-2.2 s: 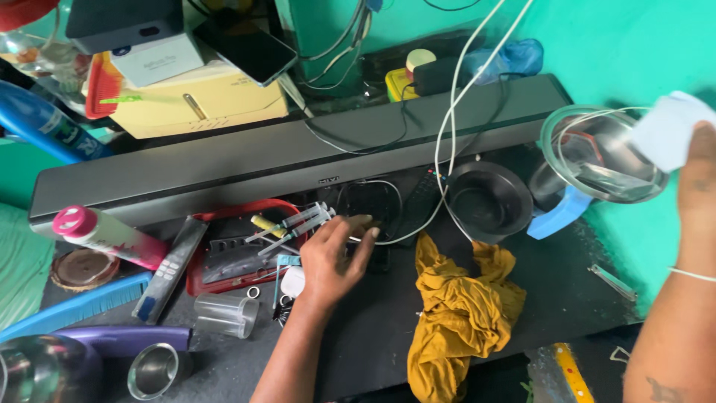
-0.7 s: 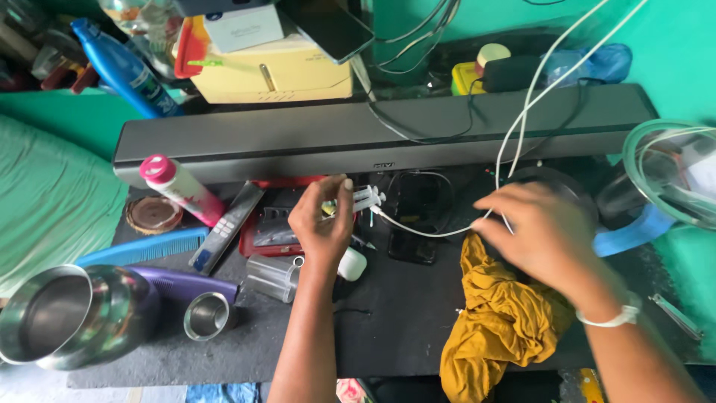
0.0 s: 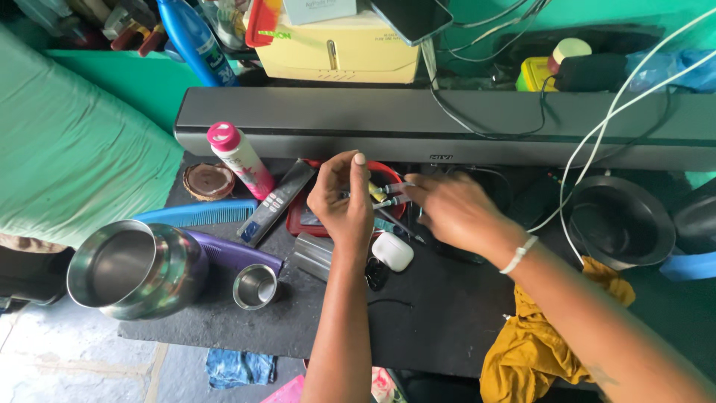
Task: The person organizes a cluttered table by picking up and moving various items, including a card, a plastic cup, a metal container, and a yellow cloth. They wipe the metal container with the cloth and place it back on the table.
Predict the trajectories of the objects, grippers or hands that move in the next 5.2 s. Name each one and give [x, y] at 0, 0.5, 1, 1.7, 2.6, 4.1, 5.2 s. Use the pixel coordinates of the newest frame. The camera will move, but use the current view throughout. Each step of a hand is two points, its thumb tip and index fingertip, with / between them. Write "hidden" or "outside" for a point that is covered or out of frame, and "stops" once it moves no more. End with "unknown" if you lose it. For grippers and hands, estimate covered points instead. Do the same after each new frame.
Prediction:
capped plastic syringe: [396, 187] [405, 221] [449, 214] [524, 203] outside hidden hidden
capped plastic syringe: [394, 201] [411, 231] [449, 219] [512, 198] [484, 193] [482, 192] [551, 209]
left hand: [357, 155]/[357, 156] [351, 157]/[351, 158] [372, 159]/[372, 158] [486, 220]/[495, 204] [461, 201]/[470, 192] [462, 202]/[473, 194] [476, 210]/[486, 191]
right hand: [423, 218]/[404, 189] [423, 213]/[410, 201] [437, 194]/[429, 187] [534, 196]/[537, 151] outside outside [580, 186]/[586, 172]

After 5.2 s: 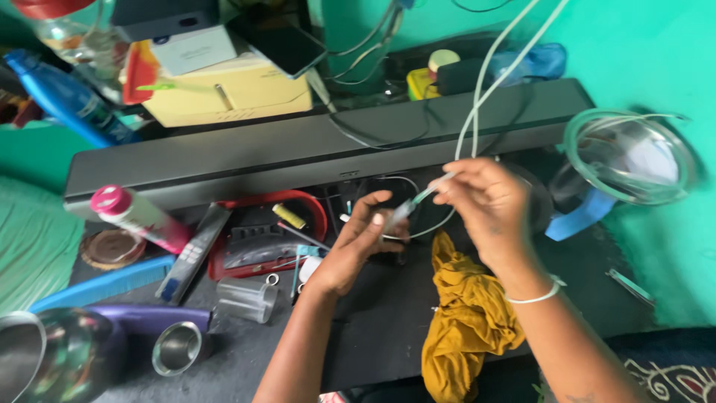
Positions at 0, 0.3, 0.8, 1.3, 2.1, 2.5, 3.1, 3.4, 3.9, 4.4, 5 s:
capped plastic syringe: [409, 206] [667, 117] hidden hidden hidden hidden hidden hidden hidden hidden hidden
metal nail clipper: [631, 288] [631, 288] [631, 288] [631, 288] [609, 273] outside hidden hidden hidden hidden hidden
white earbuds case: [310, 270] [310, 270] [310, 270] [310, 270] [310, 270] [310, 270] [310, 270] [310, 270] [310, 270] [353, 280] [356, 292]
left hand: [378, 216]/[388, 196] [354, 204]/[362, 187] [340, 196]/[347, 184] [333, 195]/[341, 186] [321, 191]/[330, 184] [319, 192]/[328, 184] [315, 192]/[322, 183] [308, 190]/[314, 182] [258, 270]/[246, 265] [249, 295]/[243, 276] [320, 292]/[338, 261]
right hand: [453, 177]/[456, 164] outside [673, 159]/[670, 155] [678, 158]/[682, 152] [613, 287]/[612, 261] [704, 189]/outside [605, 179]/[601, 177] [436, 254]/[440, 243] [353, 279]/[349, 260] [357, 299]/[351, 274] [331, 353]/[322, 279]

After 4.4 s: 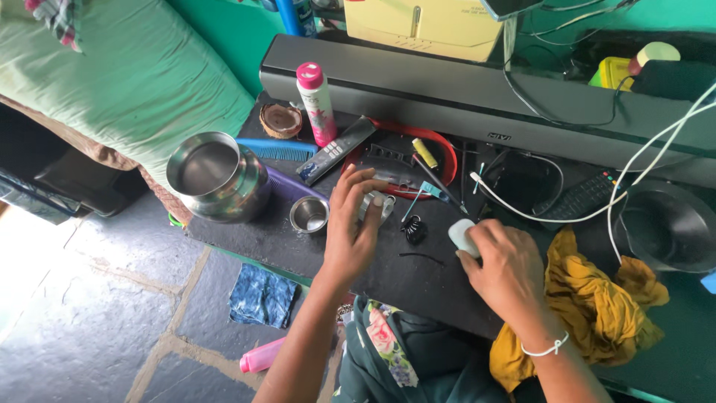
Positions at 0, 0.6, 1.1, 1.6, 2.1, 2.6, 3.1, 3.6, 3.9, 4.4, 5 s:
white earbuds case: [464, 236] [464, 247] [464, 257] [476, 258] [489, 260] [502, 262] stops
clear plastic cup: [377, 207] [377, 207] [377, 207] [377, 207] [377, 207] [377, 207] [386, 210] [416, 194] [489, 212] [490, 224] [413, 208]
blue cotton swab: [412, 204] [412, 204] [412, 204] [427, 204] [442, 205] [456, 206] [487, 170] [504, 175] [503, 209] hidden hidden
left hand: [379, 203]/[382, 185] [438, 230]/[459, 212] [457, 235]/[452, 203] [415, 207]/[415, 190] [413, 205]/[410, 195] [462, 211]/[459, 198] [389, 220]/[392, 184] [403, 199]/[409, 181] [476, 224]/[470, 190] [480, 243]/[468, 200] [403, 225]/[380, 192]
right hand: [459, 254]/[464, 230] [446, 277]/[454, 216] [476, 261]/[467, 230] [466, 262]/[469, 245] [465, 237]/[473, 217] [469, 201]/[466, 194] [498, 182]/[493, 176] [522, 179]/[514, 175] [519, 199]/[513, 198] [509, 179]/[507, 173] [479, 199]/[474, 184]

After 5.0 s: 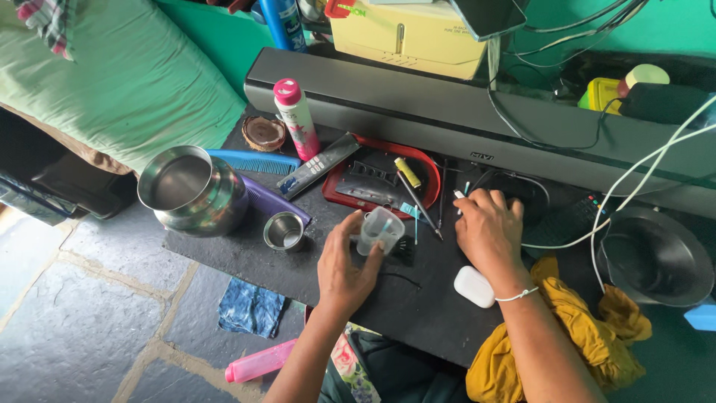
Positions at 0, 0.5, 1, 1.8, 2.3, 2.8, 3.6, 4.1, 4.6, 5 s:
clear plastic cup: [380, 232] [380, 244] [380, 244] [375, 235] [372, 233] [346, 222] [342, 222] [363, 230] [335, 221] [337, 219]
blue cotton swab: [467, 188] [463, 195] [459, 202] [402, 224] hidden hidden hidden hidden hidden hidden
left hand: [379, 245]/[355, 212] [402, 199]/[400, 181] [415, 223]/[415, 221] [372, 216]/[373, 201] [390, 248]/[346, 192] [368, 234]/[331, 198] [364, 232]/[328, 198] [382, 243]/[352, 198] [358, 227]/[316, 195] [360, 228]/[317, 194]
right hand: [461, 219]/[457, 204] [456, 225]/[452, 222] [463, 205]/[463, 199] [418, 213]/[413, 207] [422, 202]/[419, 191] [401, 212]/[384, 201] [450, 179]/[444, 174] [382, 211]/[377, 202] [397, 239]/[405, 227] [383, 223]/[377, 213]

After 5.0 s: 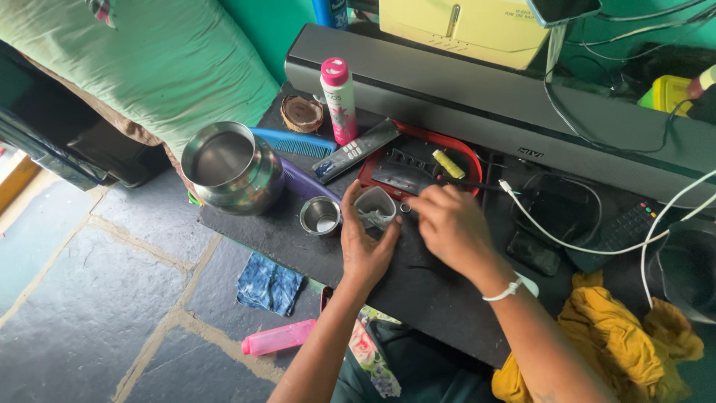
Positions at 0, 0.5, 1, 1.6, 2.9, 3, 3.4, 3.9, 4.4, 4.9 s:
clear plastic cup: [374, 209] [374, 209] [374, 209] [373, 212] [414, 245] [454, 244] outside outside outside outside
black hair claw clip: hidden [425, 236] [477, 238] stops
left hand: [397, 221]/[355, 182] [397, 221]/[355, 181] [397, 220]/[355, 181] [396, 222]/[356, 183] [427, 269]/[401, 204] [434, 280]/[410, 208] [439, 278]/[434, 229] [488, 296]/[496, 262] [577, 315]/[593, 286] [525, 291]/[535, 266]
right hand: [422, 217]/[415, 206] [426, 242]/[420, 230] [451, 210]/[447, 204] [406, 185]/[406, 183] [411, 261]/[429, 214] [446, 263]/[472, 217] outside outside outside outside

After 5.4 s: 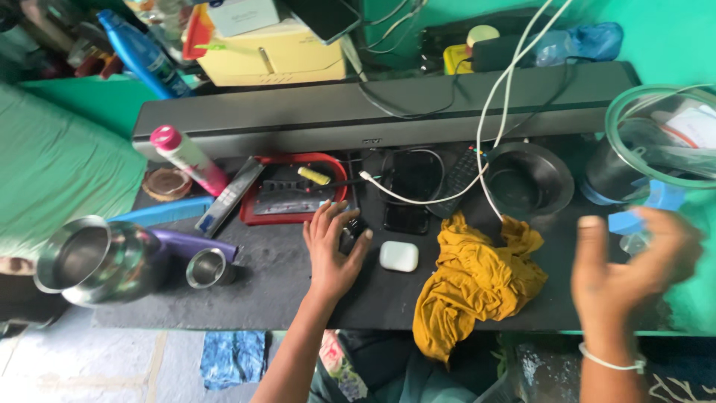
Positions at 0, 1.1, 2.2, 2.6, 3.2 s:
black hair claw clip: [352, 233] [394, 241] [343, 259] [515, 182] hidden
short black cord: hidden [335, 272] [449, 225] [499, 205] hidden
small light blue packet: [326, 205] [326, 205] [474, 157] [550, 132] hidden
left hand: [366, 236]/[355, 215] [329, 275]/[327, 271] [332, 252]/[330, 229] [334, 250]/[331, 224] [328, 237]/[323, 219]
right hand: [584, 229]/[623, 226] [376, 222]/[374, 222] [339, 227]/[334, 233] [532, 147]/[520, 160] [600, 122]/[608, 115]

